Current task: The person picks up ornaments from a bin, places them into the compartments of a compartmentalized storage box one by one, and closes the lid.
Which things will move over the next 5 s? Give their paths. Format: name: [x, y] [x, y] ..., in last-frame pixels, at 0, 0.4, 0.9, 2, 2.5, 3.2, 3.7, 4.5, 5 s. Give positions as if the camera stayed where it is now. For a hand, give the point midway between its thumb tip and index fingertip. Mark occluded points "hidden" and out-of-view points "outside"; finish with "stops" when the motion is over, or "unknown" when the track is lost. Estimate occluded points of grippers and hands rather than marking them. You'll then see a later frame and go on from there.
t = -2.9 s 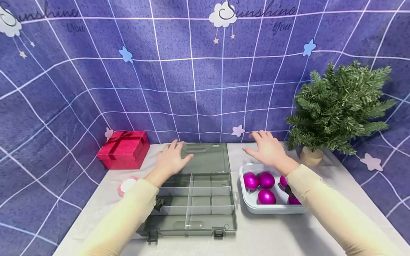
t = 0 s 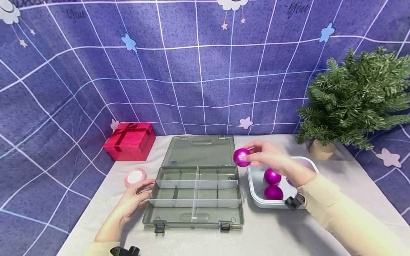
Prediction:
magenta ball ornament: [242, 157] [212, 158] [185, 165] [174, 176] [168, 176] stops
right hand: [238, 155] [210, 155] [183, 162] [173, 173] [170, 177] [206, 158] [254, 162] [268, 188] [268, 190]

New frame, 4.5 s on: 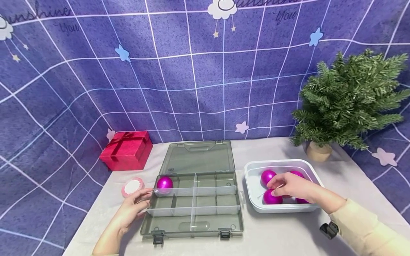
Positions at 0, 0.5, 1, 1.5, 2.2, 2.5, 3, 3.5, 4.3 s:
magenta ball ornament: [273, 197] [271, 196] [262, 174] [231, 163] [191, 168] [189, 174] [186, 177] [186, 181] [187, 183]
right hand: [266, 192] [266, 195] [259, 172] [228, 159] [189, 165] [185, 170] [182, 174] [183, 179] [189, 176]

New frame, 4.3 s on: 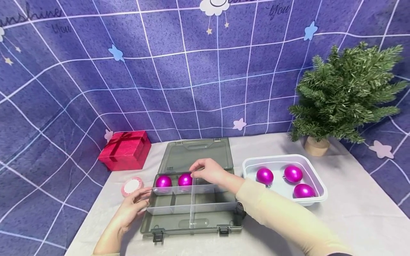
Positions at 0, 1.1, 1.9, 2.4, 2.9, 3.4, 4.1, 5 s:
magenta ball ornament: [265, 176] [265, 176] [262, 178] [260, 180] [256, 169] [235, 162] [209, 170] [205, 176]
right hand: [187, 174] [246, 161] [255, 170] [255, 177] [251, 165] [232, 158] [207, 166] [205, 172]

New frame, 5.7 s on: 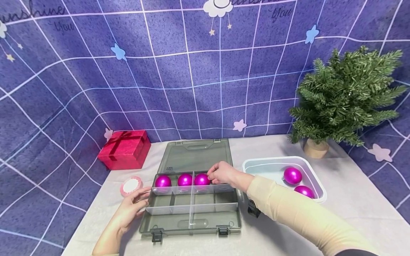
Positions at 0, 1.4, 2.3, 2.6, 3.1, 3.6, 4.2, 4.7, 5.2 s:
magenta ball ornament: [293, 176] [293, 176] [290, 177] [287, 180] [285, 181] [268, 168] [236, 166] [225, 170] [223, 175]
right hand: [204, 178] [275, 163] [281, 170] [281, 176] [280, 177] [265, 164] [235, 162] [222, 167] [220, 173]

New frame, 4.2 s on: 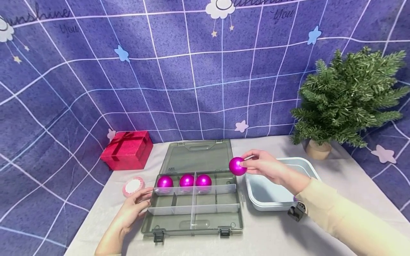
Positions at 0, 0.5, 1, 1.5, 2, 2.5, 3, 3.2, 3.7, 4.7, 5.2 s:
magenta ball ornament: [238, 166] [227, 171] [225, 176] [226, 178] [225, 180] [220, 181] stops
magenta ball ornament: [305, 194] [305, 194] [305, 194] [305, 194] [305, 194] [305, 194] [305, 194] [305, 194] [305, 194] [277, 196] [274, 187]
right hand: [237, 163] [224, 168] [222, 173] [222, 176] [225, 178] [226, 170] [256, 165] [268, 171] [282, 180] [275, 195] [270, 186]

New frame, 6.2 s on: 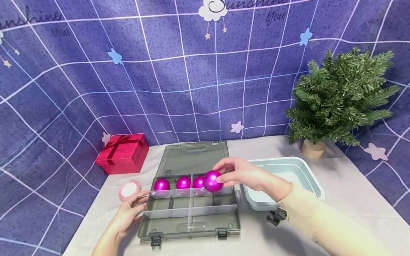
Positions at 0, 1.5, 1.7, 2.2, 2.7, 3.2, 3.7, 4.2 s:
magenta ball ornament: [213, 181] [166, 200] [167, 199] [160, 203] stops
left hand: [143, 200] [143, 200] [143, 200] [143, 200] [143, 200] [142, 196] [145, 163] [147, 147]
right hand: [211, 177] [164, 195] [165, 195] [164, 200] [161, 205] [174, 182] [209, 137] [225, 140]

